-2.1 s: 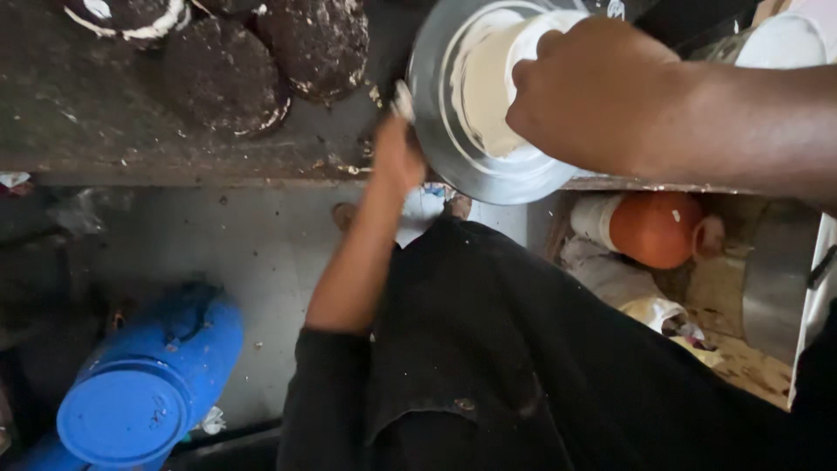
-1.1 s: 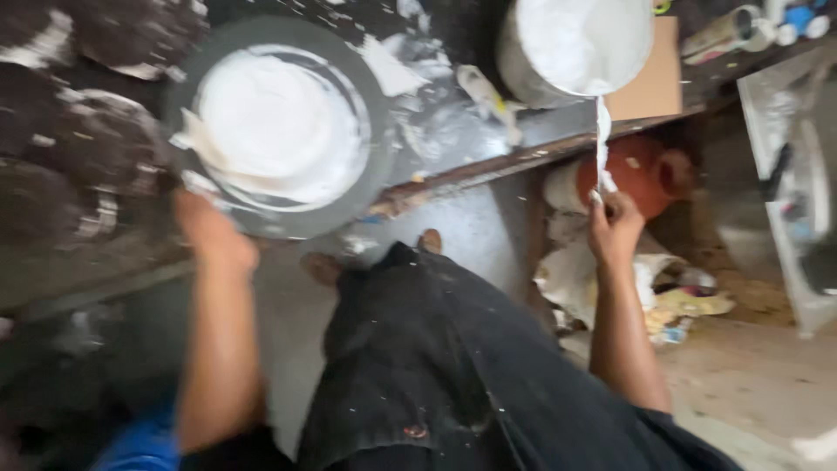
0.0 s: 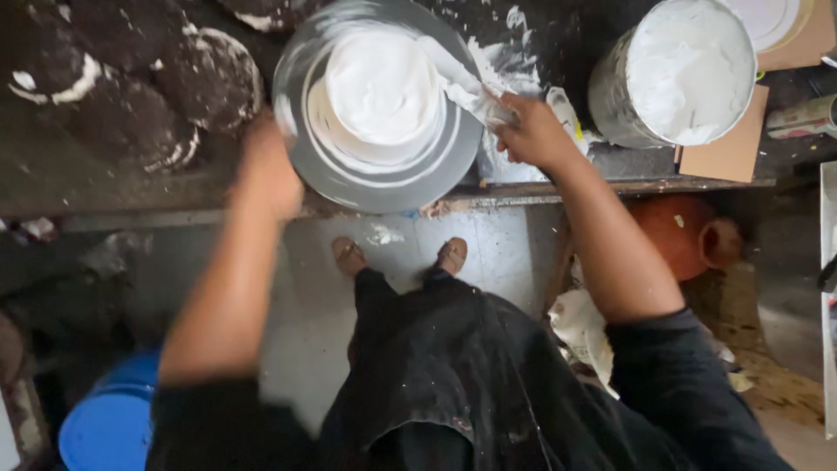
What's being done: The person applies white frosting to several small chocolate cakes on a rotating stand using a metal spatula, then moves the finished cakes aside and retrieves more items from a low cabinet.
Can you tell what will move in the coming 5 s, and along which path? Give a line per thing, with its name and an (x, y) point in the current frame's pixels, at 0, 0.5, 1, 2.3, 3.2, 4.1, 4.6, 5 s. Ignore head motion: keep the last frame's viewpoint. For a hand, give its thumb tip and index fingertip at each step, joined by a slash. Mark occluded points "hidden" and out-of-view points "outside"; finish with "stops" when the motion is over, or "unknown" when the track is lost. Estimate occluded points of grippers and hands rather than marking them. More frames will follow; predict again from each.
round metal cake turntable: (379, 105) (393, 60) (360, 51) (378, 125) (414, 114) (404, 97) (411, 101) (401, 91)
white frosted cake: (382, 89) (396, 39) (347, 29) (369, 109) (409, 96) (395, 80) (402, 86) (394, 73)
black-handled metal spatula: (471, 89) (485, 113) (719, 46) (693, 138) stops
white serrated plastic scraper: (488, 68) (488, 68) (488, 68) (577, 129) (589, 209) (581, 176) (572, 182) (560, 175)
left hand: (314, 151)/(328, 137) (302, 134)/(323, 123) (309, 135)/(307, 122) (285, 94)/(296, 79) (301, 162)/(313, 150) (395, 198)/(402, 200) (354, 180)/(370, 169) (398, 202)/(403, 195)
right hand: (500, 132)/(491, 114) (503, 174)/(500, 149) (654, 128)/(661, 120) (534, 145)/(531, 116) (499, 184)/(497, 173) (483, 185)/(486, 179) (473, 196)/(480, 178) (467, 193)/(474, 167)

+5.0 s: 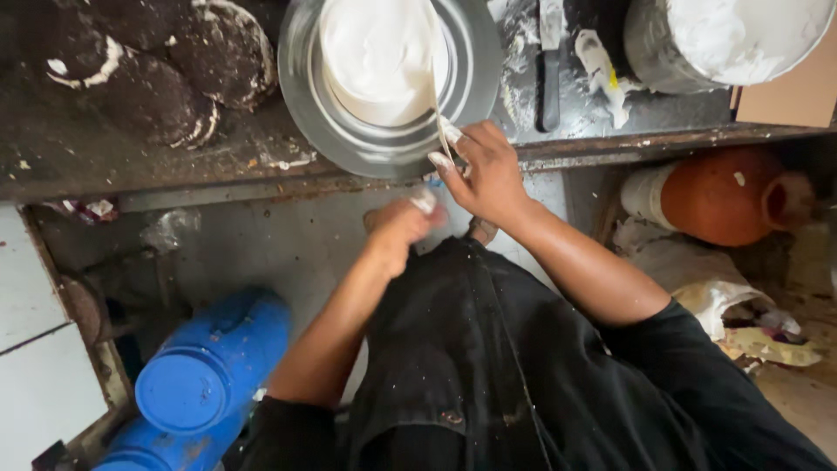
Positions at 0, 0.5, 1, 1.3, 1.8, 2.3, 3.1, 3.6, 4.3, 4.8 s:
round metal cake turntable: (390, 71) (396, 81) (403, 86) (385, 70) (391, 67) (411, 79) (412, 61) (421, 73) (421, 63) (424, 61)
white frosted cake: (381, 52) (386, 64) (396, 71) (385, 55) (388, 53) (408, 63) (412, 45) (422, 58) (418, 47) (427, 44)
white serrated plastic scraper: (438, 113) (443, 121) (453, 121) (444, 122) (699, 42) (493, 76) (478, 88) (480, 97) (478, 90) (487, 95)
left hand: (394, 182)/(400, 176) (333, 163)/(350, 152) (393, 210)/(400, 196) (375, 192)/(386, 186) (343, 147)/(347, 137) (314, 58)/(321, 43) (410, 187)/(414, 187) (362, 160)/(373, 162) (401, 179)/(406, 178) (406, 192)/(401, 169)
right hand: (443, 164)/(447, 136) (445, 173)/(450, 147) (449, 165)/(456, 138) (461, 171)/(462, 161) (689, 103)/(693, 80) (519, 110)/(510, 107) (497, 140)/(494, 132) (489, 154)/(490, 152) (495, 147)/(499, 149) (502, 148)/(501, 142)

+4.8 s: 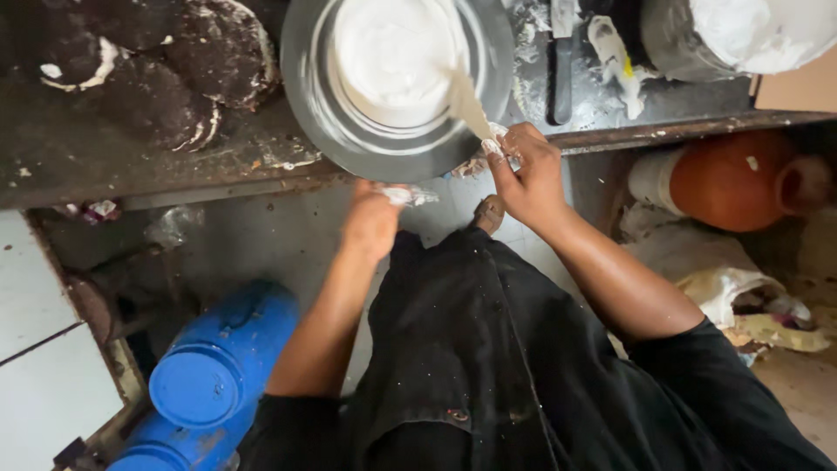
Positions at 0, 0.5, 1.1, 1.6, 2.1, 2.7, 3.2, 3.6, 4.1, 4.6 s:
round metal cake turntable: (398, 71) (384, 52) (388, 46) (320, 87) (320, 87) (320, 87) (320, 87) (320, 87) (395, 88) (249, 140)
white frosted cake: (398, 55) (379, 36) (385, 29) (308, 76) (308, 76) (308, 76) (308, 76) (308, 76) (402, 75) (237, 137)
black-handled metal spatula: (561, 35) (561, 35) outside (503, 30) (804, 151) (516, 103) (508, 327) (493, 212) hidden (382, 130)
white serrated plastic scraper: (468, 105) (738, 18) outside outside stops
left hand: (396, 198)/(390, 174) (355, 161)/(356, 152) (367, 167)/(376, 162) (459, 198)/(460, 168) (482, 190)/(475, 159) (436, 184)/(432, 160) (483, 241)/(488, 216) (487, 213)/(486, 185) (355, 155)/(355, 157) (455, 230)/(464, 198)
right hand: (492, 150)/(490, 143) (731, 82)/(727, 71) (529, 68)/(553, 38) (494, 107)/(496, 96) (644, 100)/(645, 93) (478, 130)/(485, 133) outside (528, 154)/(543, 108) (554, 188)/(554, 166) (447, 149)/(437, 134)

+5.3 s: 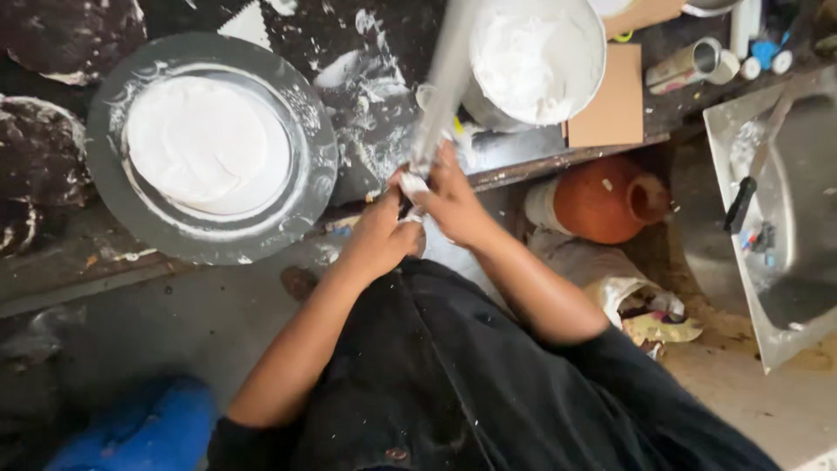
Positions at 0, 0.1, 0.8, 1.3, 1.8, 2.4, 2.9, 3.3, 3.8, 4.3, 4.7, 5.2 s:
round metal cake turntable: (212, 149) (212, 149) (317, 122) (283, 112) (304, 133) (313, 132) (266, 147) (266, 147) (313, 129) (333, 126) (306, 128) (306, 128)
white frosted cake: (201, 141) (201, 141) (314, 108) (281, 102) (304, 121) (311, 115) (261, 135) (261, 135) (308, 116) (330, 116) (297, 119) (297, 119)
black-handled metal spatula: (438, 105) (394, 100) (350, 166) (499, 169) (439, 97) (412, 109) (431, 83) (492, 125) (414, 95) (398, 127) (490, 94) (449, 84)
left hand: (415, 214)/(405, 193) (384, 208)/(374, 184) (308, 221)/(301, 215) (420, 229)/(420, 205) (253, 174)/(205, 161) (318, 213)/(318, 204) (445, 209)/(445, 185) (406, 225)/(400, 210) (269, 182)/(237, 176) (301, 203)/(290, 194) (449, 207)/(449, 181) (425, 206)/(429, 195)
right hand: (429, 183)/(434, 135) (411, 165)/(421, 111) (397, 201)/(377, 172) (730, 73)/(752, 24) (450, 156)/(458, 102) (461, 176)/(459, 153) (444, 138)/(440, 122) (667, 56)/(667, 30) (465, 165)/(458, 140) (455, 179)/(449, 161) (492, 155)/(488, 141) (487, 168)/(480, 117)

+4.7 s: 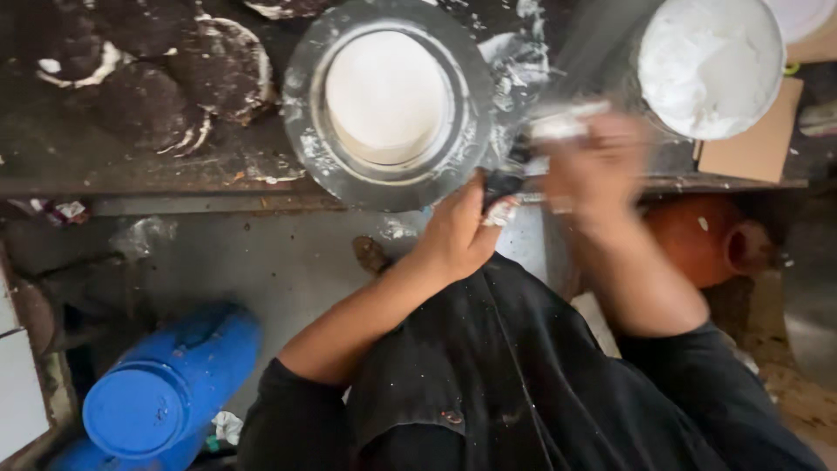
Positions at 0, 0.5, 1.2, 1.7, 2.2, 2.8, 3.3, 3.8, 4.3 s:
round metal cake turntable: (388, 105) (388, 105) (406, 106) (400, 100) (400, 100) (400, 106) (403, 104) (389, 85) (401, 106)
white frosted cake: (386, 94) (386, 94) (409, 92) (405, 90) (405, 90) (407, 93) (415, 86) (396, 72) (408, 93)
black-handled metal spatula: (556, 105) (512, 88) (487, 102) (467, 134) (605, 114) (495, 101) (457, 160) (608, 132) (531, 97)
left hand: (494, 208)/(497, 182) (465, 204)/(469, 194) (364, 182)/(365, 178) (455, 218)/(463, 204) (496, 217)/(496, 194) (343, 177)/(335, 173) (393, 213)/(380, 208) (509, 206)/(501, 185) (369, 149)/(344, 128)
right hand: (544, 164)/(542, 150) (528, 178)/(530, 126) (515, 167)/(518, 146) (472, 176)/(456, 156) (750, 136)/(767, 81) (525, 161)/(526, 140) (478, 184)/(456, 162) (740, 146)/(775, 96) (530, 150)/(544, 112)

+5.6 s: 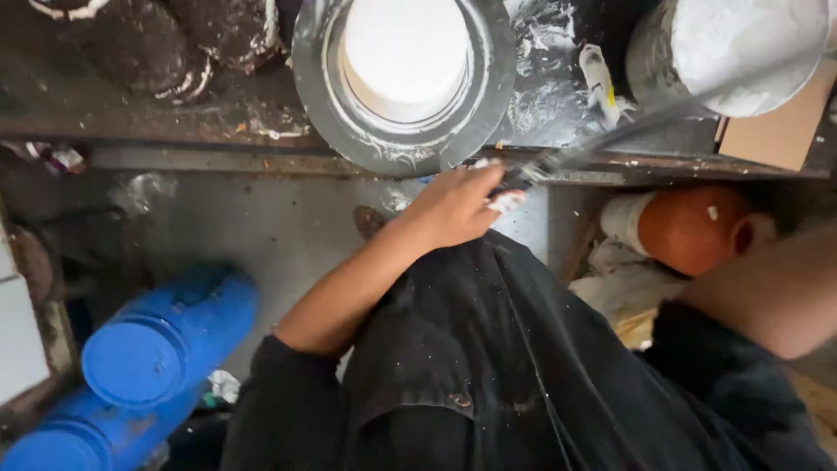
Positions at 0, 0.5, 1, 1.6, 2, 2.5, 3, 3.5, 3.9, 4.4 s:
round metal cake turntable: (403, 65) (419, 78) (422, 78) (438, 44) stops
white frosted cake: (404, 50) (421, 64) (423, 62) (447, 36) stops
black-handled metal spatula: (634, 128) (523, 85) (510, 77) (559, 60) (587, 95) (521, 27) (530, 99) (415, 156) (529, 176) (397, 80)
left hand: (514, 204)/(501, 187) (392, 154)/(374, 150) (363, 148)/(349, 130) (528, 187)/(525, 150) (492, 183)/(492, 164) (474, 151)/(476, 155) (488, 238)/(478, 198) (223, 184)/(206, 157) (435, 278)/(443, 248) (308, 216)/(319, 192)
right hand: (797, 133)/(800, 103) (521, 153)/(537, 96) (535, 143)/(540, 121) (544, 138)/(545, 110) (803, 76)/outside (759, 30)/(791, 11) (491, 176)/(512, 115) (437, 209)/(406, 171) (479, 218)/(483, 207) (637, 133)/(640, 121)

